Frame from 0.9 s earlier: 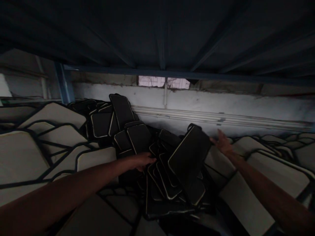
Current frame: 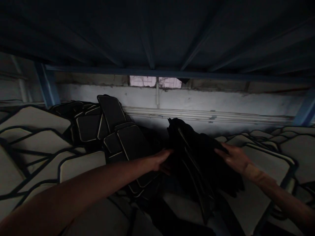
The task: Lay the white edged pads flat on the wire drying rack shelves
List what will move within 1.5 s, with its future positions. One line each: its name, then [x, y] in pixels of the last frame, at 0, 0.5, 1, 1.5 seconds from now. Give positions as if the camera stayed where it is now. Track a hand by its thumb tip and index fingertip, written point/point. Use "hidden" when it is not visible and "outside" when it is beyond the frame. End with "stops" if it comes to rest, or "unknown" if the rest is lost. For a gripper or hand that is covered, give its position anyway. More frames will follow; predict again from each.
stack of black white-edged pads: [190, 169] [190, 171] [167, 164] [170, 151]
bundle of plain black fabric pieces: [218, 163] [212, 163] [217, 152] hidden
left hand: [176, 149]/[175, 150] [185, 160]/[182, 153] [158, 153]/[160, 141] [163, 134]/[163, 133]
right hand: [213, 150]/[208, 146] [211, 146]/[208, 146] [237, 143]/[235, 146] [167, 147]/[170, 138]

